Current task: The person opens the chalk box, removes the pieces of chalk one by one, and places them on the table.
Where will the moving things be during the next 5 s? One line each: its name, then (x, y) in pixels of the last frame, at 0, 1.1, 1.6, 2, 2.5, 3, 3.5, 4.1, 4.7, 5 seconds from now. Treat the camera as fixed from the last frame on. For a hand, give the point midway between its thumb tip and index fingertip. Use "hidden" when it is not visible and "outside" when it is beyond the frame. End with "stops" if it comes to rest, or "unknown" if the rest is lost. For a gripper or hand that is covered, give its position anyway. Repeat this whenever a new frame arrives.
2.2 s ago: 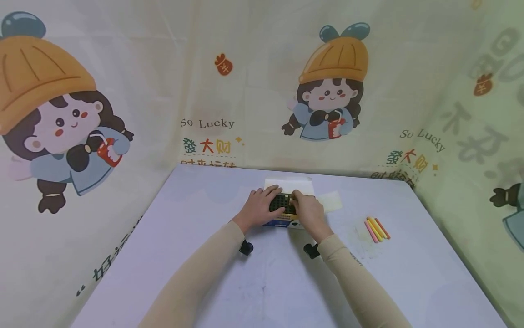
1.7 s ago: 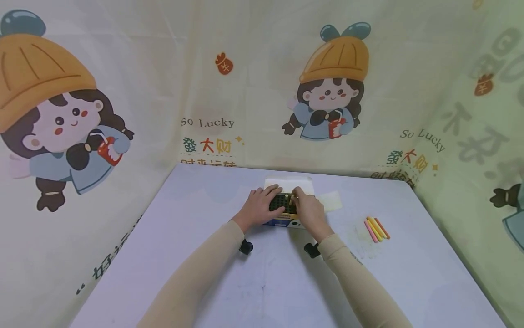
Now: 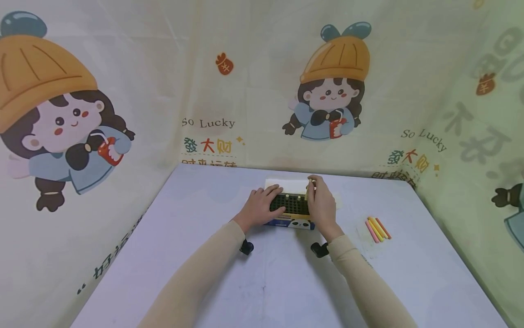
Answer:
yellow-green chalk stick: (312, 182) (352, 198) (354, 217) (355, 218) (363, 218) (367, 220) (366, 220) (369, 224) (371, 228) (371, 228)
right hand: (309, 180) (350, 198) (353, 219) (356, 220) (367, 221) (369, 223) (369, 223) (364, 190) (317, 181) (305, 196)

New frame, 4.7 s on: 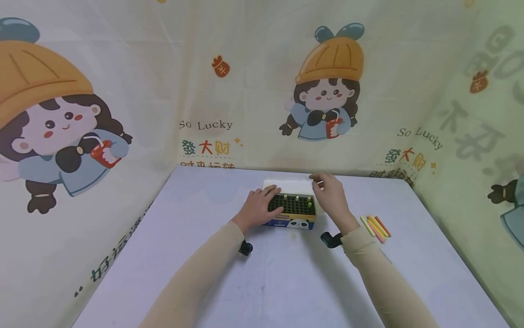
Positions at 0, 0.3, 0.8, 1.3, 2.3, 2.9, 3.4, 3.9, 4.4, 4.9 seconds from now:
pale whitish-green chalk stick: (296, 198) (296, 198) (297, 198) (298, 198) (298, 197) (299, 195) (300, 194) (301, 192) (302, 190) (315, 183)
right hand: (314, 181) (302, 196) (298, 200) (298, 198) (298, 198) (298, 196) (299, 193) (301, 191) (308, 184) (319, 178)

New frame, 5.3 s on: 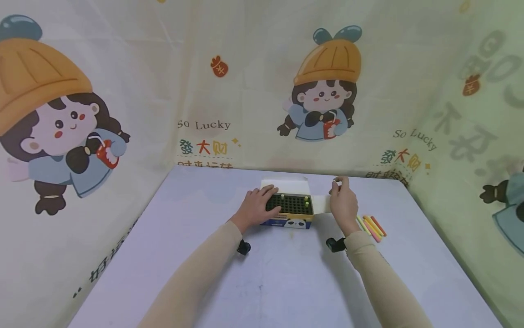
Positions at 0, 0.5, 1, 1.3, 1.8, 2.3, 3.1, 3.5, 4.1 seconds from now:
pale whitish-green chalk stick: (337, 184) (348, 201) (352, 215) (356, 216) (358, 216) (359, 215) hidden hidden (361, 227)
right hand: (337, 182) (346, 201) (350, 220) (357, 220) (359, 220) (361, 219) (353, 191) (338, 180) (312, 182)

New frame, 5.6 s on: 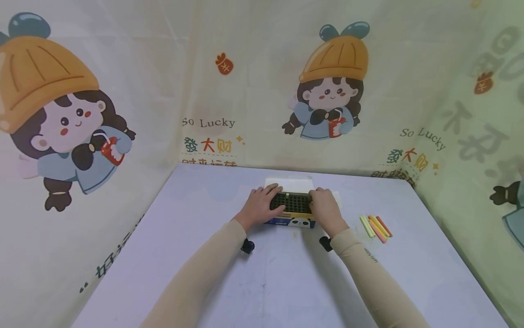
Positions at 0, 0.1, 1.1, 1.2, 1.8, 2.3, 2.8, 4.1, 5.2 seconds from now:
bright green chalk stick: (311, 202) (312, 203) (312, 201) (312, 201) (313, 200) (313, 199) (313, 198) (344, 205) (358, 215)
right hand: (311, 202) (312, 204) (311, 205) (311, 205) (311, 201) (313, 197) (318, 190) (344, 206) (360, 216)

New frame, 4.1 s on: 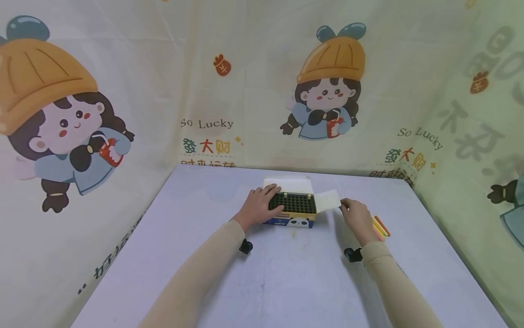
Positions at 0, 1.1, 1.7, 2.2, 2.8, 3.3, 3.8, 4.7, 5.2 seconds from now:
bright green chalk stick: (342, 205) (356, 215) (356, 215) (357, 216) (362, 227) stops
right hand: (342, 206) (359, 216) (359, 218) (359, 218) (355, 206) (347, 188) (334, 181) (309, 194) (306, 200)

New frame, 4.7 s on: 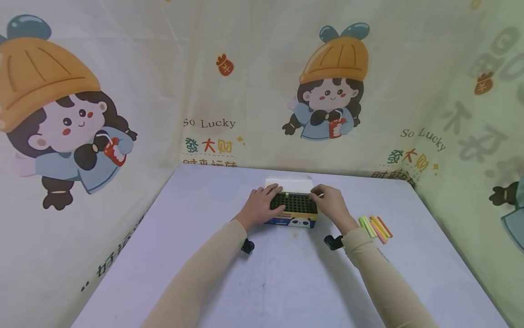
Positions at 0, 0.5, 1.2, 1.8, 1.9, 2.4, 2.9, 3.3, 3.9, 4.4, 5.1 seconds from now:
pale yellow chalk stick: (310, 196) (310, 196) (309, 196) (310, 195) (310, 195) (311, 194) (312, 192) (313, 189) (323, 180) (342, 179) (352, 205)
right hand: (311, 195) (308, 201) (310, 198) (310, 197) (310, 196) (311, 192) (313, 190) (318, 184) (329, 178) (343, 178) (352, 205)

